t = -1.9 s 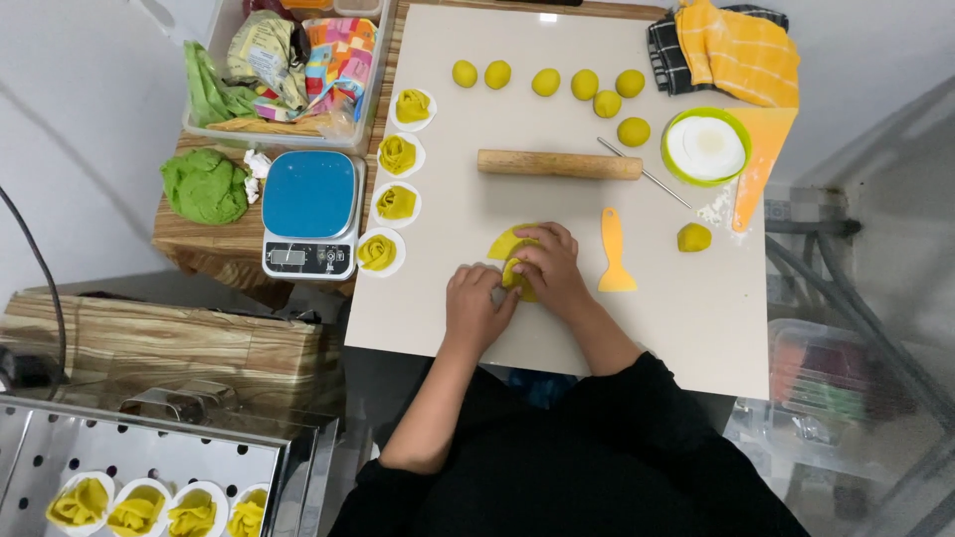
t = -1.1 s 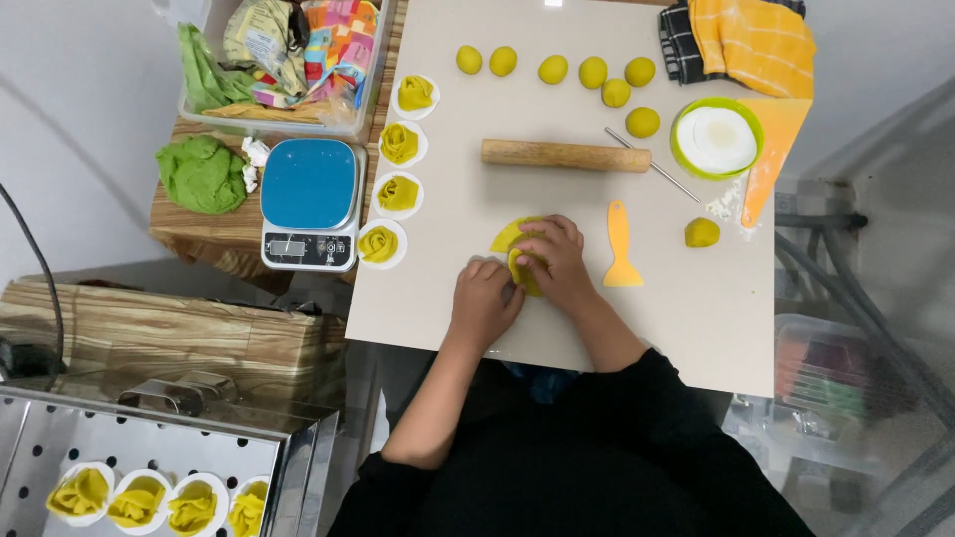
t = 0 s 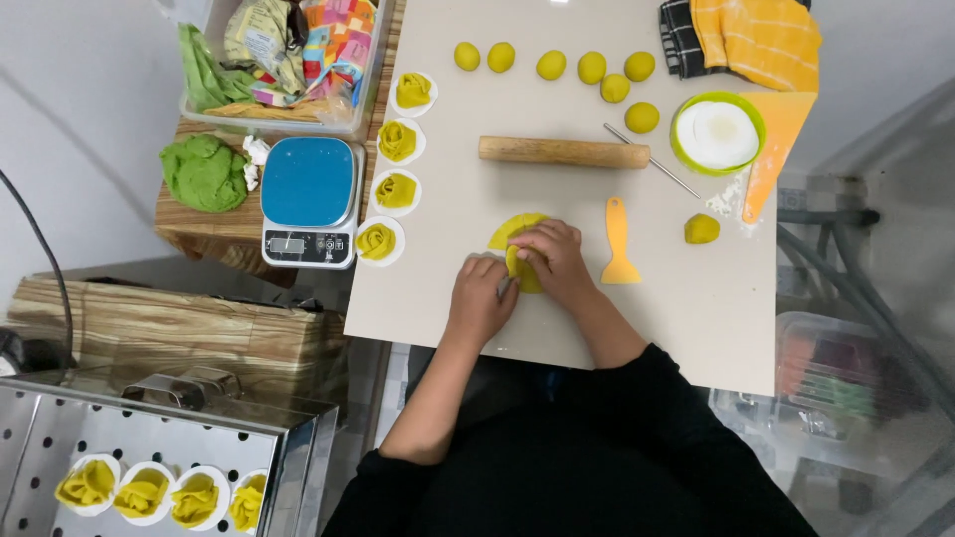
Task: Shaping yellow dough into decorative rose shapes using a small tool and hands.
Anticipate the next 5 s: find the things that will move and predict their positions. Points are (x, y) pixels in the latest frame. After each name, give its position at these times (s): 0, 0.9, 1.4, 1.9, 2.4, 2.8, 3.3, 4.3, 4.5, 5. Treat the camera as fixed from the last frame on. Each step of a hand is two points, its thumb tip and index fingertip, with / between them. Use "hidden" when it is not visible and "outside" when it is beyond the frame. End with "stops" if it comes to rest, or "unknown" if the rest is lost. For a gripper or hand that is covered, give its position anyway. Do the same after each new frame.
left hand: (514, 279)/(510, 277) (521, 266)/(512, 264) (522, 265)/(516, 259) (522, 264)/(515, 256) (520, 257)/(516, 253) (519, 257)/(516, 254) (519, 260)/(516, 257) (525, 266)/(524, 265) stops
right hand: (516, 248)/(513, 243) (526, 234)/(523, 231) (526, 232)/(524, 231) (528, 233)/(526, 230) (530, 230)/(528, 225) (533, 225)/(530, 221) (532, 228)/(531, 227) stops

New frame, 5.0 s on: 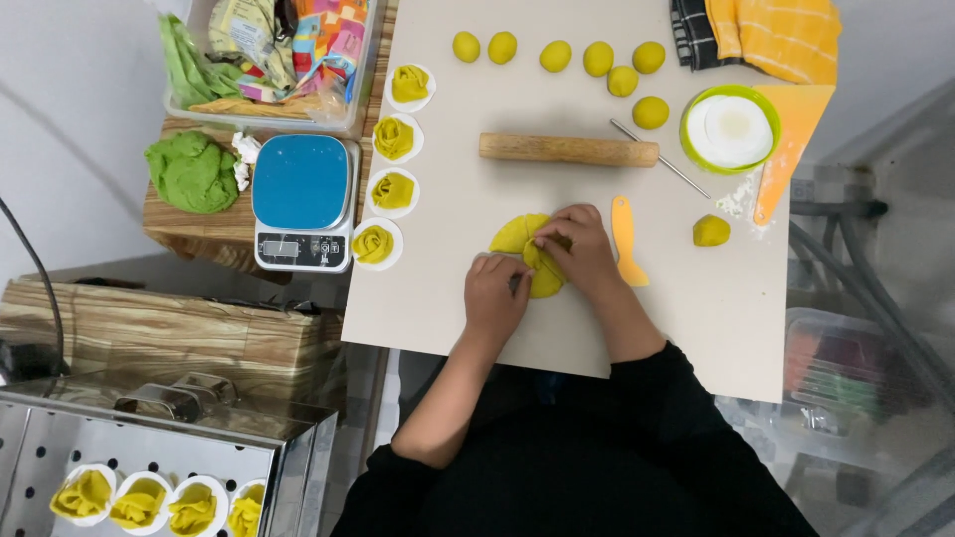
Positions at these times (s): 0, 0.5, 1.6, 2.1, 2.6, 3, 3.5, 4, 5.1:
left hand: (529, 271)/(527, 272) (529, 271)/(524, 272) (525, 266)/(527, 243) stops
right hand: (539, 236)/(540, 234) (541, 238)/(544, 233) (542, 236)/(540, 230) (542, 236)/(539, 230) (546, 231)/(541, 229) (551, 231)/(543, 228) (547, 229)/(545, 226) (560, 226)/(555, 224) (556, 225)/(557, 221)

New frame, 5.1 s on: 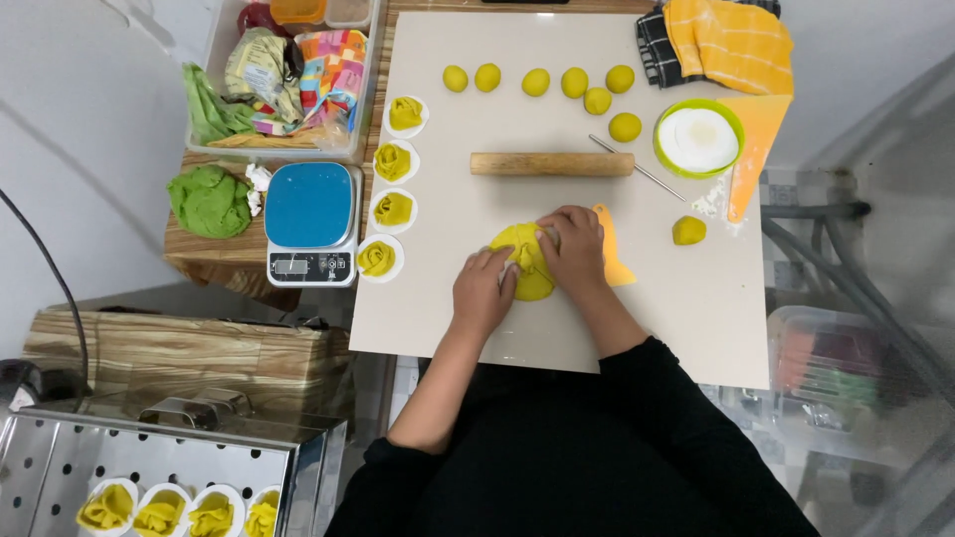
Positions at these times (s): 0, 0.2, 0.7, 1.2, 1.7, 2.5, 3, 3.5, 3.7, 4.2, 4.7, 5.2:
left hand: (514, 267)/(513, 250) (513, 265)/(512, 249) (505, 247)/(500, 218) (523, 239)/(527, 230) (520, 238)/(522, 239) (522, 238)/(524, 236) (521, 236)/(521, 237) (518, 240)/(522, 233) stops

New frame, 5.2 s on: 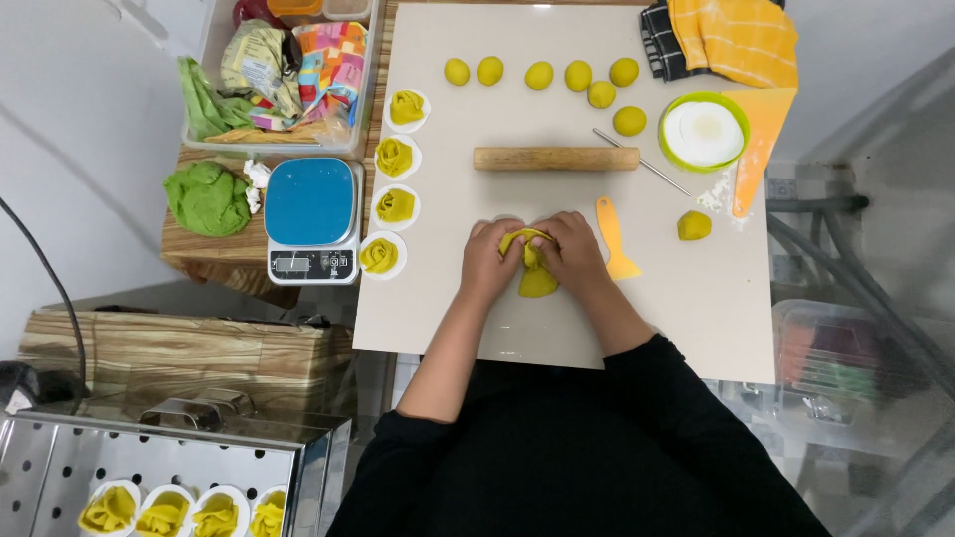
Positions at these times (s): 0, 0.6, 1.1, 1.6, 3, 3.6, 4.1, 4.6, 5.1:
left hand: (522, 237)/(523, 226) (519, 241)/(522, 229) (519, 244)/(525, 232) (518, 251)/(522, 232) (519, 261)/(523, 233) (517, 258)/(520, 229) (521, 261)/(523, 232) (525, 270)/(527, 228) (526, 274)/(524, 226)
right hand: (531, 236)/(532, 231) (537, 235)/(538, 229) (540, 236)/(540, 237) (539, 240)/(539, 238) (542, 252)/(540, 240) stops

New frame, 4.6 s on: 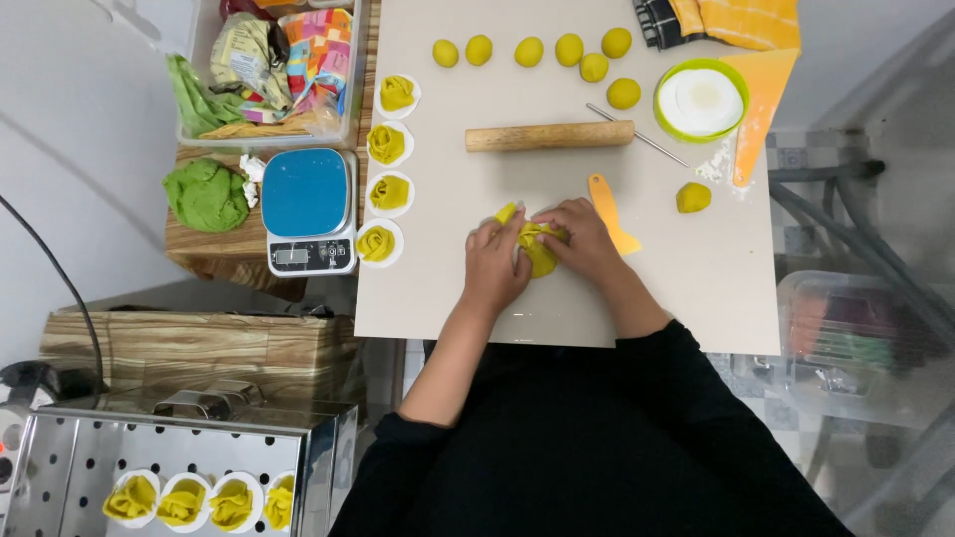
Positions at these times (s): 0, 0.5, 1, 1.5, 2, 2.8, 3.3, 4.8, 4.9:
left hand: (521, 252)/(521, 209) (523, 255)/(519, 208) (525, 261)/(520, 203) (523, 257)/(521, 203) (522, 257)/(522, 206) (519, 254)/(522, 208) (525, 259)/(490, 209) (525, 270)/(521, 246) (524, 269)/(522, 244)
right hand: (538, 238)/(535, 221) (539, 238)/(532, 222) (545, 242)/(531, 223) (554, 235)/(532, 226) (556, 231)/(539, 227) (559, 225)/(541, 225) stops

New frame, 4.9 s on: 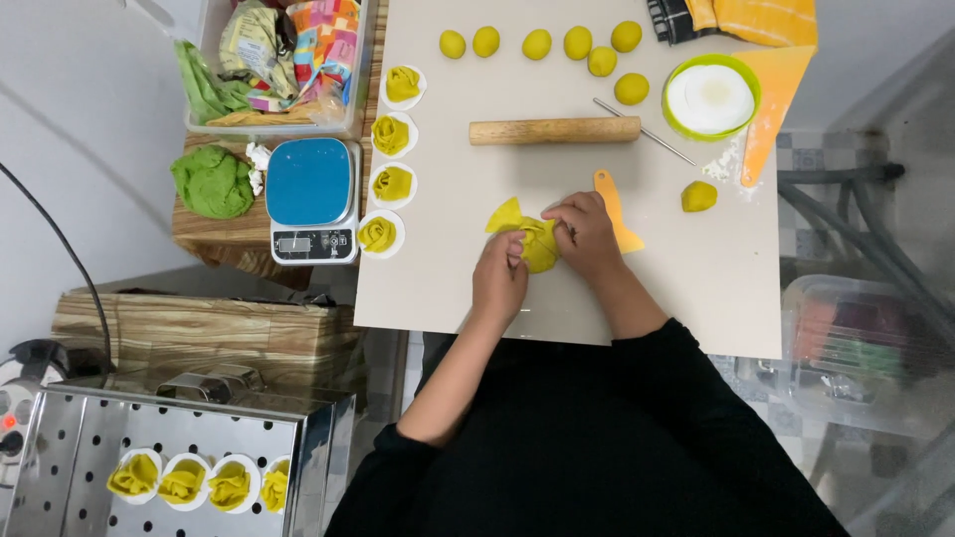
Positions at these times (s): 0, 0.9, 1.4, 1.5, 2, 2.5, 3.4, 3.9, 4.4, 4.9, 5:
left hand: (522, 262)/(520, 238) (517, 256)/(510, 226) (520, 260)/(520, 237) (529, 269)/(524, 246) (525, 261)/(525, 260) (519, 252)/(520, 255) (526, 257)/(517, 257) (520, 260)/(516, 260) (524, 268)/(518, 258) (515, 258)/(511, 257) (514, 253)/(511, 251)
right hand: (563, 218)/(547, 218) (543, 252)/(541, 242) (542, 259)/(545, 255) (542, 257)/(545, 257) (537, 258)/(540, 258) (544, 255)/(545, 248) (540, 249)/(543, 248) (539, 253)/(542, 248) (539, 259)/(544, 252) (539, 251)/(543, 250) (538, 249)/(540, 248)

